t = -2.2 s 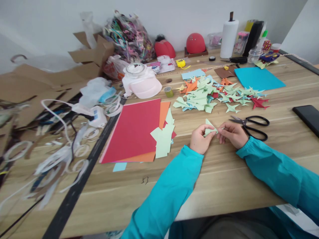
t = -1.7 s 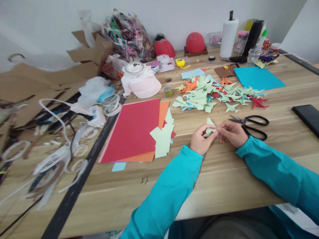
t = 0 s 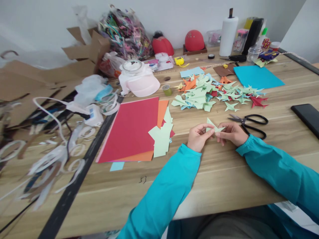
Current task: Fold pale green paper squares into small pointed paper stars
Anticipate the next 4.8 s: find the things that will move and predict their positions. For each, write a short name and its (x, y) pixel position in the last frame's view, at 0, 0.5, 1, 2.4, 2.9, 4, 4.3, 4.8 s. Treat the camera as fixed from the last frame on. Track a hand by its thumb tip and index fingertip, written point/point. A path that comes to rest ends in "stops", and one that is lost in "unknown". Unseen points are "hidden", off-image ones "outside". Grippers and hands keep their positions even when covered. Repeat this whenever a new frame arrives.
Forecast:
pale green folded paper star: (213, 127) (213, 128) (213, 127) (216, 129) (215, 127) (220, 123) stops
left hand: (216, 130)/(214, 128) (218, 132)/(214, 129) (217, 132)/(214, 129) (220, 134)/(218, 129) (218, 131)/(217, 127) (211, 126)/(213, 125) (218, 133)/(215, 125) (217, 133)/(215, 126)
right hand: (215, 135)/(218, 136) (215, 138)/(219, 137) (215, 135)/(219, 137) (214, 138)/(221, 144) (216, 131)/(220, 141) (217, 127)/(216, 129) stops

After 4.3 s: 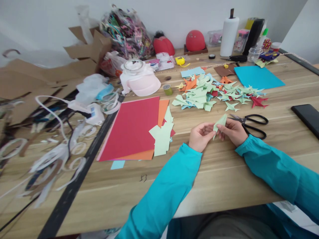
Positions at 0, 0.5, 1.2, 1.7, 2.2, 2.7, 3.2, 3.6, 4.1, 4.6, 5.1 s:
pale green folded paper star: (220, 123) (220, 123) (220, 125) (219, 126) (221, 125) (220, 126) (219, 127) (220, 128) (219, 128) (216, 129) (216, 129)
left hand: (219, 133)/(215, 125) (217, 133)/(215, 126) (215, 128)/(214, 127) (217, 131)/(216, 127) (216, 133)/(221, 129) (213, 132)/(219, 130) (214, 132)/(219, 131) (215, 133)/(217, 131) (216, 133)/(216, 133) (218, 132)/(209, 131) (215, 131)/(209, 131)
right hand: (217, 126)/(217, 129) (218, 125)/(218, 130) (219, 124)/(219, 130) (218, 126)/(218, 131) (217, 127)/(220, 132) (217, 130)/(218, 133) (218, 129)/(219, 133) (218, 131)/(219, 134) (217, 133)/(219, 135) (216, 135)/(217, 137) (215, 137)/(216, 137)

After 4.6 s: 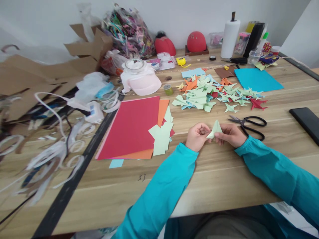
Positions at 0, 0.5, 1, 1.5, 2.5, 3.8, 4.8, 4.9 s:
left hand: (217, 133)/(209, 132) (215, 132)/(209, 132) (217, 131)/(214, 132) (217, 131)/(214, 135) (220, 134)/(216, 137) (215, 128)/(215, 128) (218, 133)/(211, 130) (219, 133)/(210, 127)
right hand: (215, 136)/(216, 138) (214, 138)/(215, 138) (214, 137)/(217, 139) (213, 141)/(215, 141) (217, 131)/(217, 137) (217, 129)/(219, 138) (215, 132)/(217, 134) (215, 133)/(217, 134)

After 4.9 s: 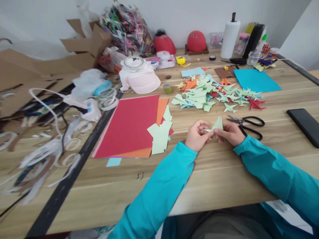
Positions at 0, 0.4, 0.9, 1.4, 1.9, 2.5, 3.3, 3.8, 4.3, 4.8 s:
left hand: (217, 133)/(209, 127) (216, 129)/(212, 129) (213, 127)/(214, 130) (213, 127)/(213, 129) (212, 129)/(211, 126) (210, 132)/(211, 130) (207, 133)/(209, 132) (209, 126)/(208, 130) (210, 126)/(208, 131) (207, 123)/(208, 128)

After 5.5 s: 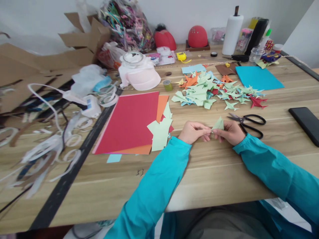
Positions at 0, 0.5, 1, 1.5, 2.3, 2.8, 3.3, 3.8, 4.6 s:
left hand: (214, 132)/(211, 133) (210, 127)/(212, 128) (212, 127)/(209, 125) (213, 126)/(212, 130) (216, 130)/(215, 132) (217, 130)/(215, 134) (218, 133)/(215, 135) (215, 129)/(209, 121) (214, 128)/(210, 124)
right hand: (212, 133)/(216, 135) (214, 129)/(217, 133) (216, 123)/(216, 131) (214, 127)/(216, 133) (214, 126)/(216, 133) (213, 129)/(216, 132) (215, 131)/(217, 136) (217, 125)/(216, 129) (214, 129)/(216, 120)

